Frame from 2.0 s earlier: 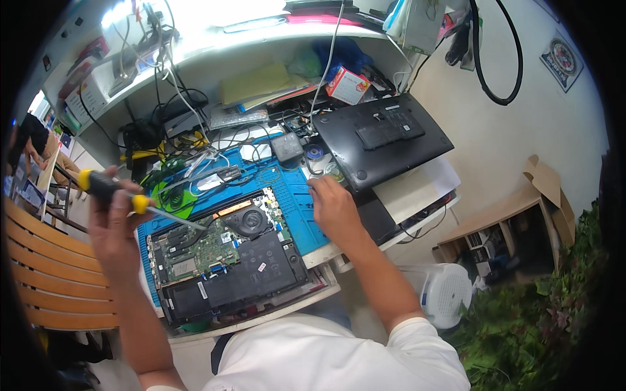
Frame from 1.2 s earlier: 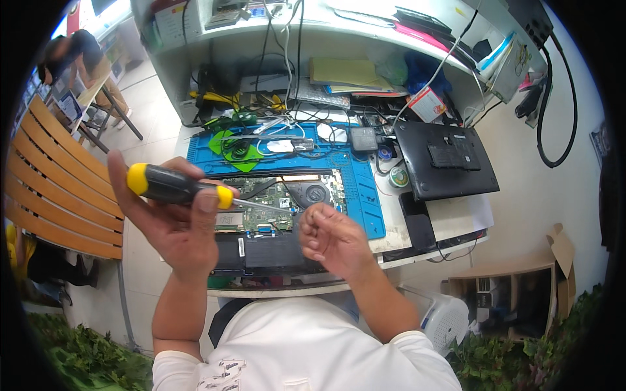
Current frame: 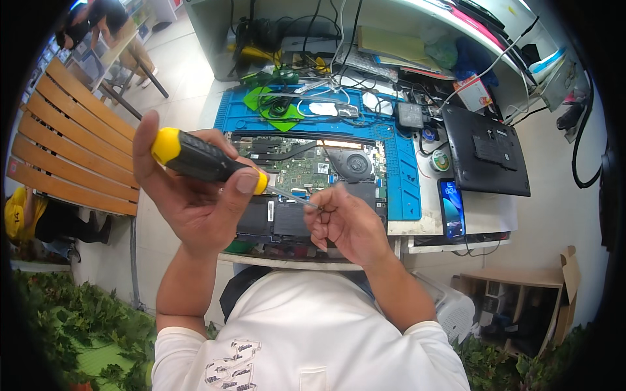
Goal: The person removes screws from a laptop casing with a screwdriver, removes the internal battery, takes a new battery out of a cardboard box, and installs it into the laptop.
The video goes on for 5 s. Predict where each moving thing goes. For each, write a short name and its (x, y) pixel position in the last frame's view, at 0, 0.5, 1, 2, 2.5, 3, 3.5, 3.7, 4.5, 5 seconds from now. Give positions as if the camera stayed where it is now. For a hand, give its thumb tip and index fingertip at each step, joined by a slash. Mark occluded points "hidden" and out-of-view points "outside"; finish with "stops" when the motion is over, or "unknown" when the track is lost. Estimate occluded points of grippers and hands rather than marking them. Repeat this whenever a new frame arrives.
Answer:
yellow and black screwdriver: (238, 176) (227, 209) (236, 216) hidden hidden (247, 209) (258, 224) (258, 223) (263, 223) (266, 224)
tiny screw: (318, 206) (272, 232) (271, 233) hidden hidden hidden hidden hidden hidden hidden
left hand: (247, 173)/(147, 112) (243, 211)/(189, 168) (257, 217)/(220, 187) (255, 228)/(274, 206) (255, 221)/(266, 199) (247, 214)/(258, 194) (251, 228)/(265, 206) (258, 229)/(264, 204) (244, 226)/(262, 198) (251, 227)/(268, 207)
right hand: (336, 190)/(310, 201) (296, 252)/(287, 235) (298, 249)/(286, 235) (274, 230)/(268, 225) (295, 250)/(295, 232) (309, 247)/(305, 237) stops

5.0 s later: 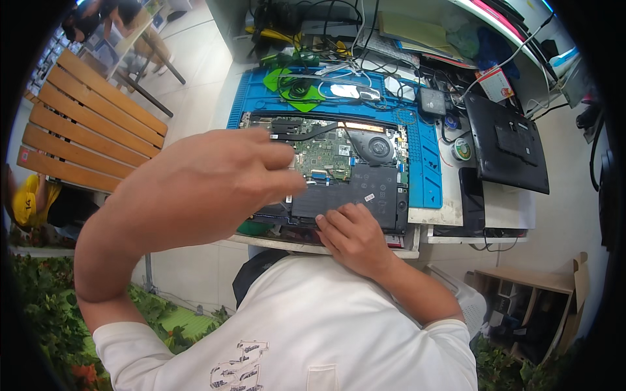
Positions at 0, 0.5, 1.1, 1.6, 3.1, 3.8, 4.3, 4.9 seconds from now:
yellow and black screwdriver: (283, 202) (271, 120) (266, 75) (290, 69) (295, 68) stops
left hand: (267, 206)/(285, 186) (262, 206)/(283, 190) (253, 89)/(253, 73) (265, 79)/(264, 63) (324, 177)/(326, 170) (324, 181)/(326, 174) (327, 182)/(329, 176) (321, 183)/(322, 172)
right hand: (325, 230)/(323, 220) (325, 230)/(324, 219) (356, 205)/(358, 193) (351, 172)/(348, 164) (352, 193)/(348, 185) (350, 195)/(345, 186) (350, 193)/(351, 183) (337, 188)/(338, 181)

